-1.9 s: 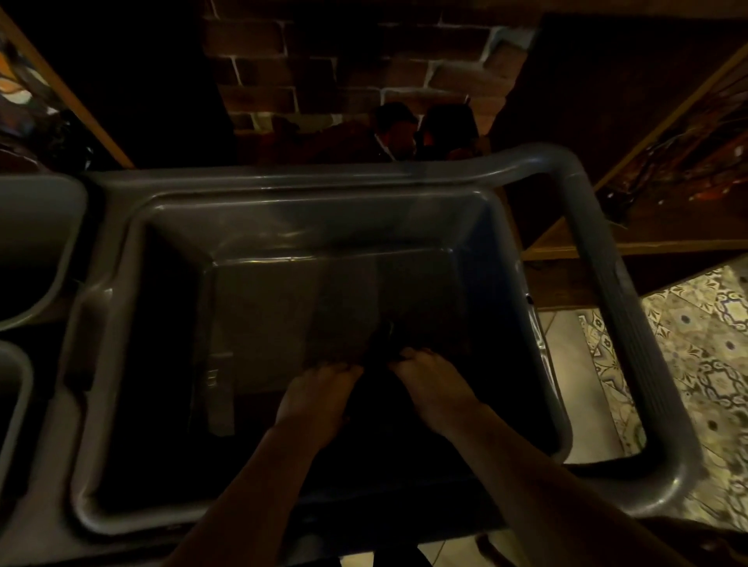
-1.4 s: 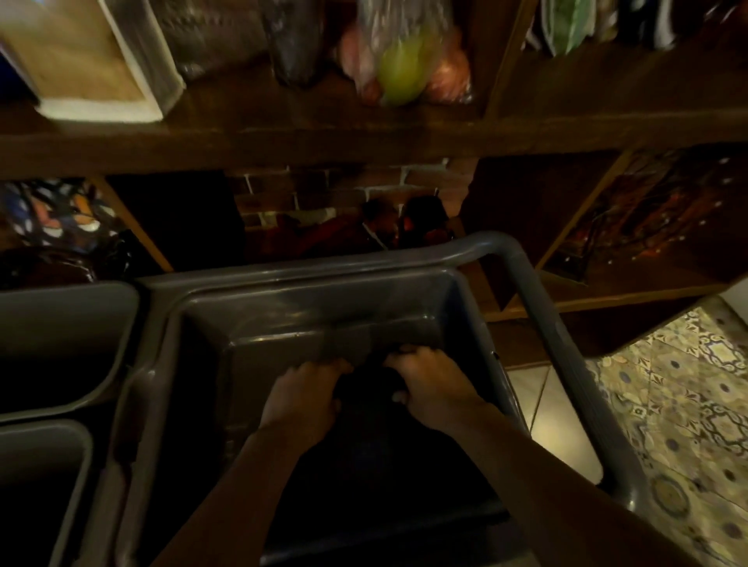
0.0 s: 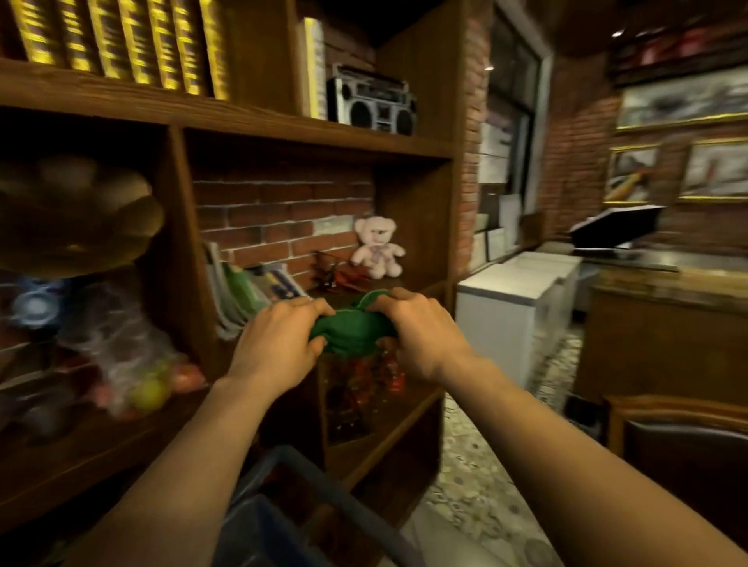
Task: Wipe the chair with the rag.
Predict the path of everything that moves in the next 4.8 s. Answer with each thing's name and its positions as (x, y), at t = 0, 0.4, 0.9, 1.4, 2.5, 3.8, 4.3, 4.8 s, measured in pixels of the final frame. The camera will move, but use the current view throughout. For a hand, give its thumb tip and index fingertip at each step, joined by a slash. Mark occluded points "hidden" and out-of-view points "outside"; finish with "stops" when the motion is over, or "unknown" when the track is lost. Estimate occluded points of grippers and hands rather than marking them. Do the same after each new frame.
green rag: (353, 329) (595, 319) (662, 397) (623, 503) outside outside outside outside
left hand: (329, 340)/(337, 312) (572, 324)/(584, 302) (641, 401)/(651, 383) (601, 500)/(609, 487) (610, 547)/(614, 545) outside outside outside
right hand: (384, 341)/(367, 305) (622, 332)/(606, 296) (698, 413)/(679, 384) (645, 520)/(634, 493) outside/(608, 564) outside outside outside

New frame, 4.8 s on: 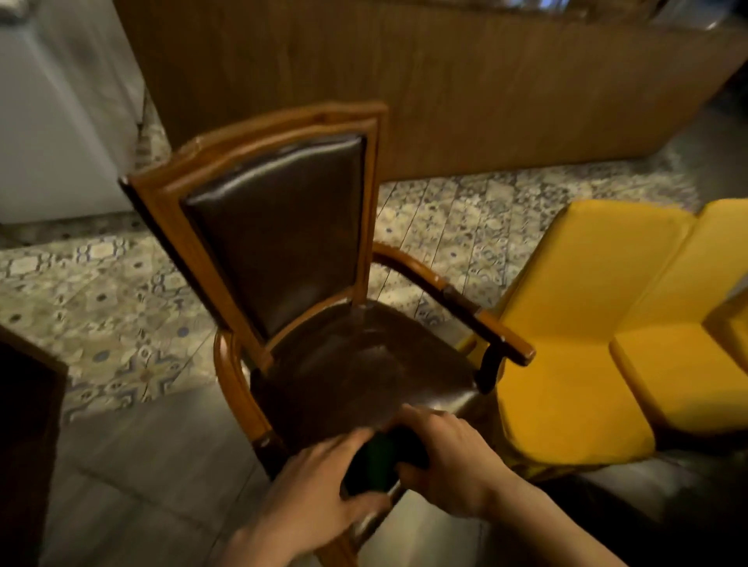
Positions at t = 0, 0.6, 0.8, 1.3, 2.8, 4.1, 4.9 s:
green rag: (381, 461) (461, 293) (474, 283) (455, 273) (452, 227) (512, 340) (538, 290)
left hand: (392, 496)/(381, 419) (445, 301)/(459, 268) (460, 290)/(468, 264) (453, 280)/(446, 266) (415, 215)/(409, 207) (489, 297)/(486, 286) (546, 308)/(542, 273)
right hand: (396, 465)/(383, 429) (469, 308)/(458, 270) (481, 292)/(469, 262) (459, 280)/(448, 264) (457, 234)/(461, 224) (525, 366)/(514, 349) (547, 298)/(550, 280)

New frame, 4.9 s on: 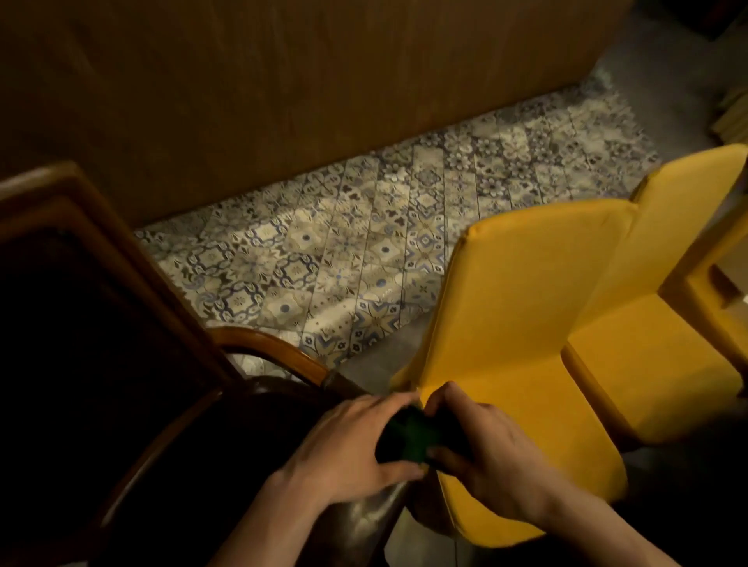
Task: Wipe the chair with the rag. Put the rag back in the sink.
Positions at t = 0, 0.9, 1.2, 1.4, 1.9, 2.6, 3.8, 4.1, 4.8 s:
green rag: (414, 436) (89, 275) hidden hidden hidden hidden hidden hidden hidden
left hand: (427, 472)/(423, 388) outside unknown
right hand: (426, 454)/(427, 418) (208, 279)/(179, 146) unknown

